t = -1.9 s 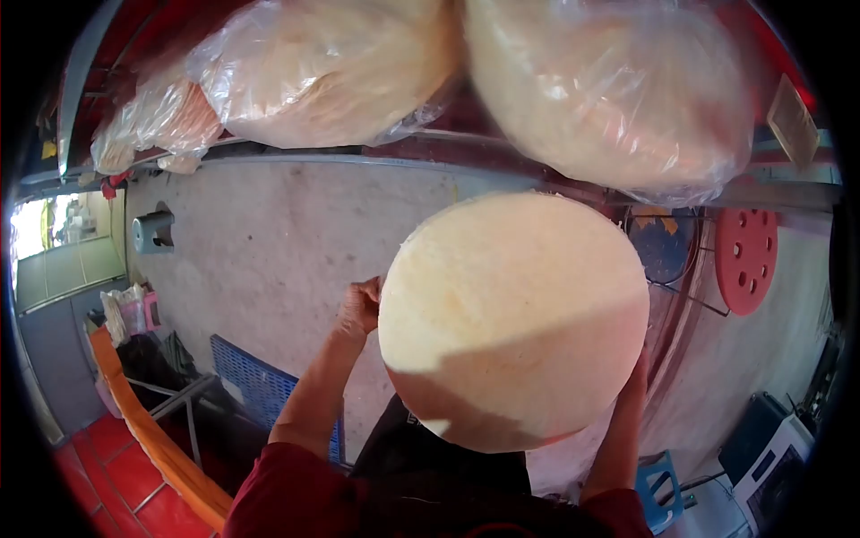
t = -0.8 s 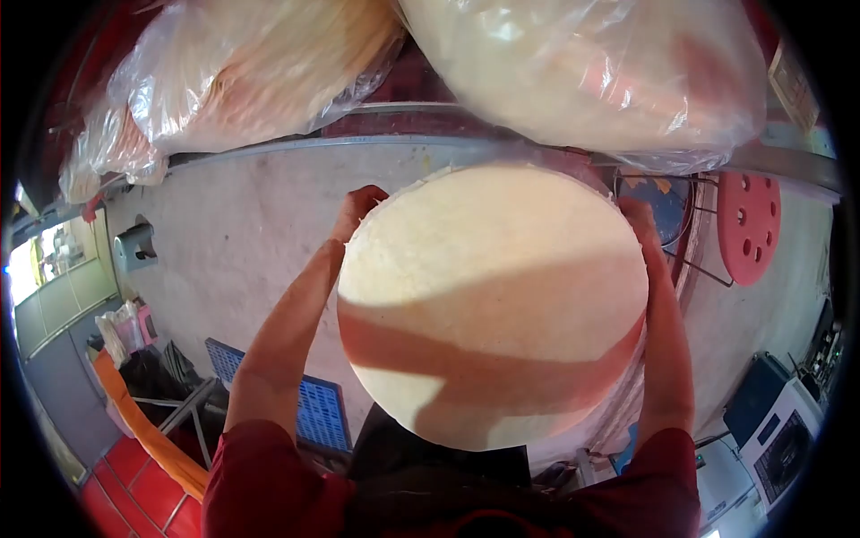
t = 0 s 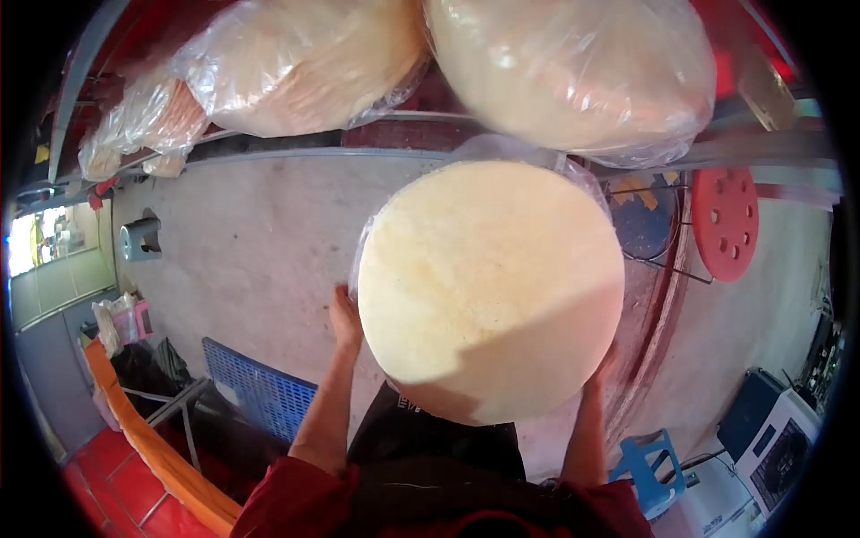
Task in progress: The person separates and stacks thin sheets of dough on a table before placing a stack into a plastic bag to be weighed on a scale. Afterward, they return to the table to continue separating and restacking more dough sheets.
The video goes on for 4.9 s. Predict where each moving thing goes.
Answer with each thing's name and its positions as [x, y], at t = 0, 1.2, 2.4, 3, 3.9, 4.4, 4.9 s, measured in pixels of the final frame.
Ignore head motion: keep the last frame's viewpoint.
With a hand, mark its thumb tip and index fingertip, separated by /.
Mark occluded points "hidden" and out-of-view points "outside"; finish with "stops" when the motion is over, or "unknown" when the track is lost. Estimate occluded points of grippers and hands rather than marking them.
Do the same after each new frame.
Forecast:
clear plastic bag: [490, 269] [481, 307] [493, 297] [484, 294] [506, 377] [483, 441] [468, 444]
left hand: [356, 295]/[353, 288] [370, 203]/[352, 179] [481, 204]/[471, 180] [400, 203]/[375, 168] [433, 419]/[407, 415] [411, 464]/[420, 452] [388, 496]/[402, 488]
right hand: [608, 343]/[600, 329] [618, 218]/[629, 208] [577, 370]/[562, 352] [594, 355]/[645, 338] [670, 356]/[676, 331] [718, 366]/[726, 349] [624, 312]/[632, 294]

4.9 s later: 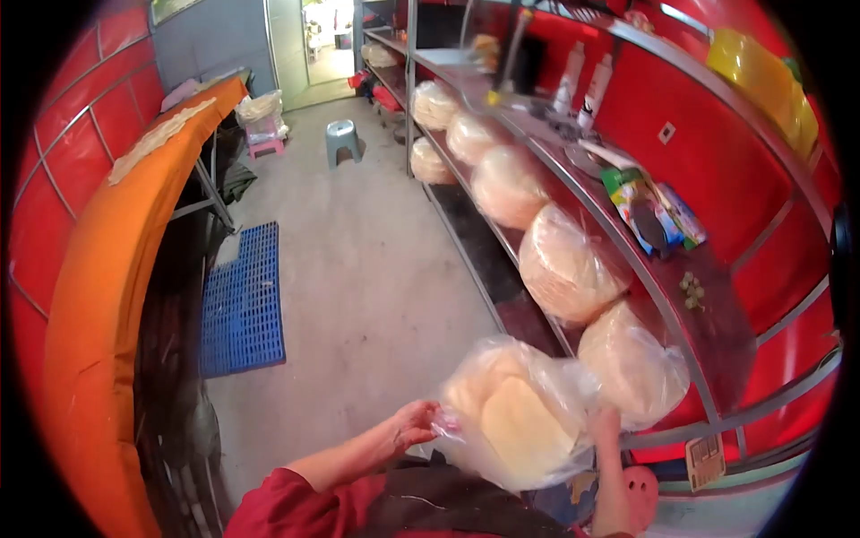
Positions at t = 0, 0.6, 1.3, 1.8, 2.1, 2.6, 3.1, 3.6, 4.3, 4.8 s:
tall stack of round dough sheets: [513, 414] [513, 414] [513, 414] [513, 414] [513, 414] [512, 428] [514, 492] [604, 530] [667, 524] [655, 521]
clear plastic bag: [516, 412] [547, 424] [564, 420] [571, 411] [563, 407] [581, 425] [618, 509] outside [732, 519] [712, 521]
left hand: [438, 406]/[450, 410] [494, 433]/[491, 432] [547, 476]/[541, 482] [551, 431]/[558, 418] [561, 431]/[564, 427] [526, 471]/[512, 481] [559, 511]/[542, 517] [687, 537]/[685, 532] [742, 495]/[736, 499] [717, 470]/[725, 462]
right hand: [594, 408]/[596, 410] [595, 432]/[593, 425] [618, 414]/[621, 413] [608, 382]/[617, 361] [611, 375]/[592, 372] [624, 403]/[619, 422] outside/[653, 535] unknown

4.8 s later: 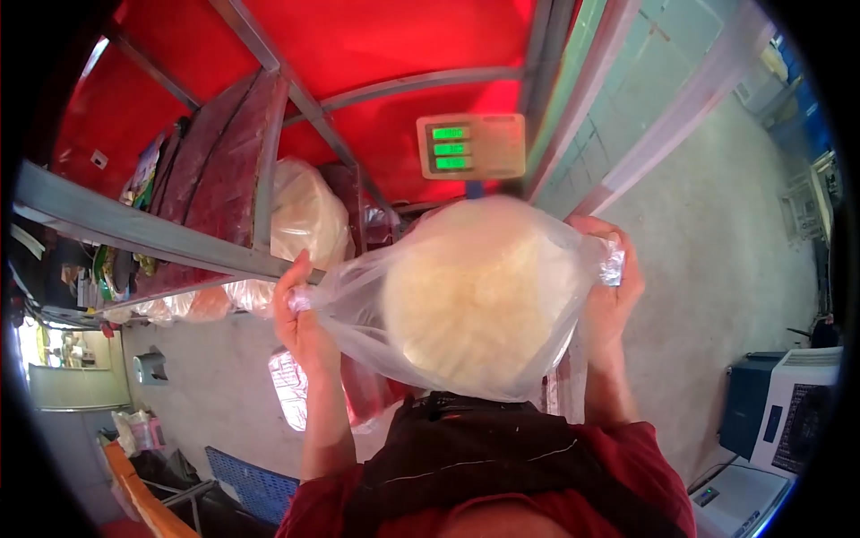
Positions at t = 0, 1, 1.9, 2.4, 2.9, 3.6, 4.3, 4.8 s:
clear plastic bag: [470, 299] [468, 302] [472, 298] [477, 294] [474, 302] [476, 303] [448, 312] [448, 312]
left hand: [306, 297]/[306, 268] [398, 344]/[380, 302] [399, 239]/[405, 228] [383, 263]/[383, 253] [379, 271]/[381, 265] [378, 333]/[374, 316] [321, 485]/[317, 480] outside
right hand: [605, 248]/[591, 228] [545, 291]/[571, 262] [561, 251]/[557, 238] [559, 251]/[559, 235] [569, 296]/[580, 283] [541, 374]/[544, 369] [506, 393]/[515, 382] [342, 502]/[338, 491]

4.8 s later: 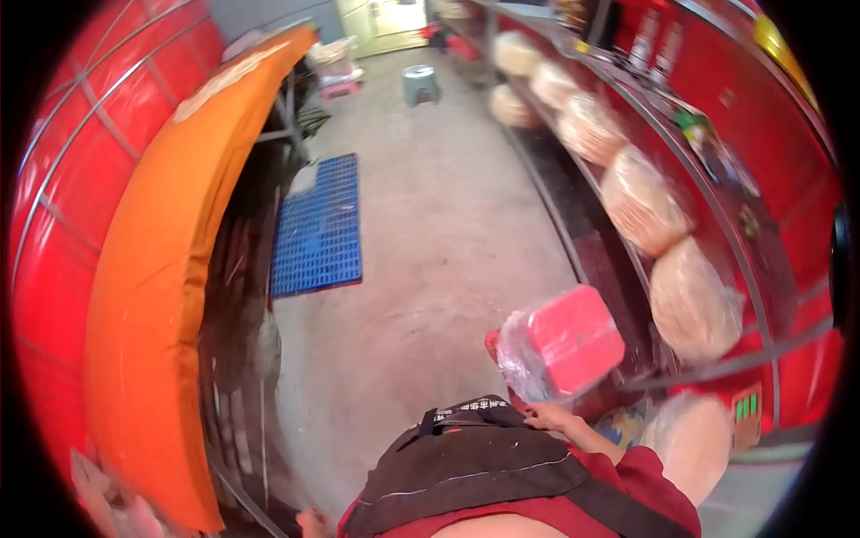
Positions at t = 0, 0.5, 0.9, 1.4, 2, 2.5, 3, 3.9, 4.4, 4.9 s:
left hand: [315, 504]/[314, 505] [341, 422]/[338, 422] [337, 286]/[334, 289] [308, 183]/[305, 185] [343, 129]/[341, 134] [324, 83]/[321, 87] [306, 45]/[304, 45] [269, 54]/[268, 57] stops
right hand: [527, 422]/[526, 410] [517, 312]/[521, 308] [505, 229]/[511, 231] [457, 157]/[463, 160] [465, 99]/[468, 99] [389, 71]/[389, 72] [343, 39]/[343, 40] [273, 55]/[269, 55] stops

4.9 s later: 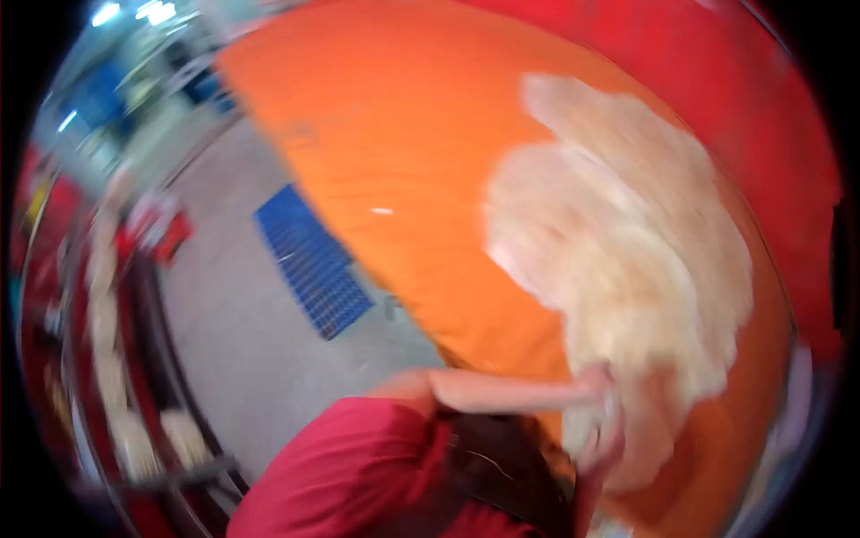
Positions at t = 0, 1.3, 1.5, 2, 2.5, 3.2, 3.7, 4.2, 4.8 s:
bunch of pale round dough sheets: [629, 403] [643, 396] [715, 375] [640, 313] [643, 314] [739, 294] [714, 266] [580, 210] [589, 157]
round dough sheet with golden center: [629, 289] [624, 293] [623, 314] hidden hidden hidden hidden hidden hidden
speckled round dough sheet: [540, 218] [540, 218] [540, 218] [540, 218] [540, 218] [540, 218] [540, 218] [513, 250] hidden
left hand: [612, 383]/[612, 372] [594, 358]/[597, 341] [574, 311]/[563, 288] [577, 302]/[579, 283] [594, 297]/[598, 286] [588, 280]/[591, 285] [544, 225]/[534, 199] [483, 199]/[499, 208] [510, 183]/[525, 199]
right hand: [606, 421]/[614, 410] [617, 421]/[636, 411] [737, 389]/[739, 375] [673, 326]/[677, 310] [605, 295]/[608, 301] [689, 304]/[695, 302] [749, 246]/[744, 243] [542, 239]/[540, 234] [629, 154]/[628, 130]

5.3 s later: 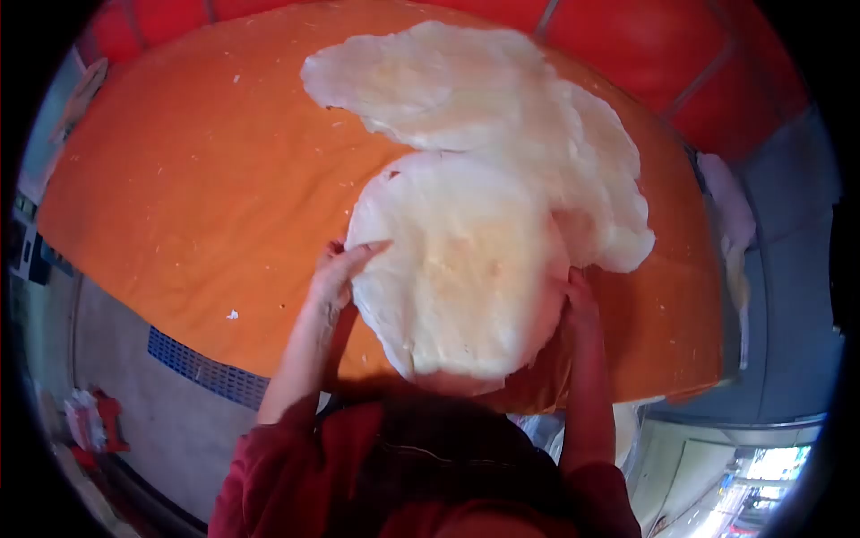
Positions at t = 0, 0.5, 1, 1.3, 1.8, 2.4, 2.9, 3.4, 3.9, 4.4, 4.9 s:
bunch of pale round dough sheets: [457, 266] [462, 273] [466, 281] [467, 285] [477, 280] [474, 269] [472, 263] [351, 252] stops
thin beige dough sheets: [578, 182] [578, 182] [578, 182] [578, 182] [578, 182] [578, 182] [578, 182] [567, 190] [602, 253] [601, 290] [679, 273]
left hand: [375, 252]/[364, 237] [373, 271]/[375, 258] [391, 297]/[402, 280] [386, 281]/[398, 271] [327, 267]/[390, 259] [400, 263]/[390, 251] [384, 239]/[367, 214] [263, 231]/[252, 190] [509, 321]/[506, 289] [521, 303]/[527, 286] [507, 271]/[522, 285]
right hand: [555, 279]/[554, 259] [540, 278]/[563, 247] [485, 357]/[478, 335] [475, 379]/[472, 353] [496, 338]/[496, 313] [525, 343]/[552, 308] [556, 286]/[560, 279] [535, 259]/[539, 239] [567, 322]/[567, 311] [538, 330]/[551, 300] [673, 289]/[672, 271]

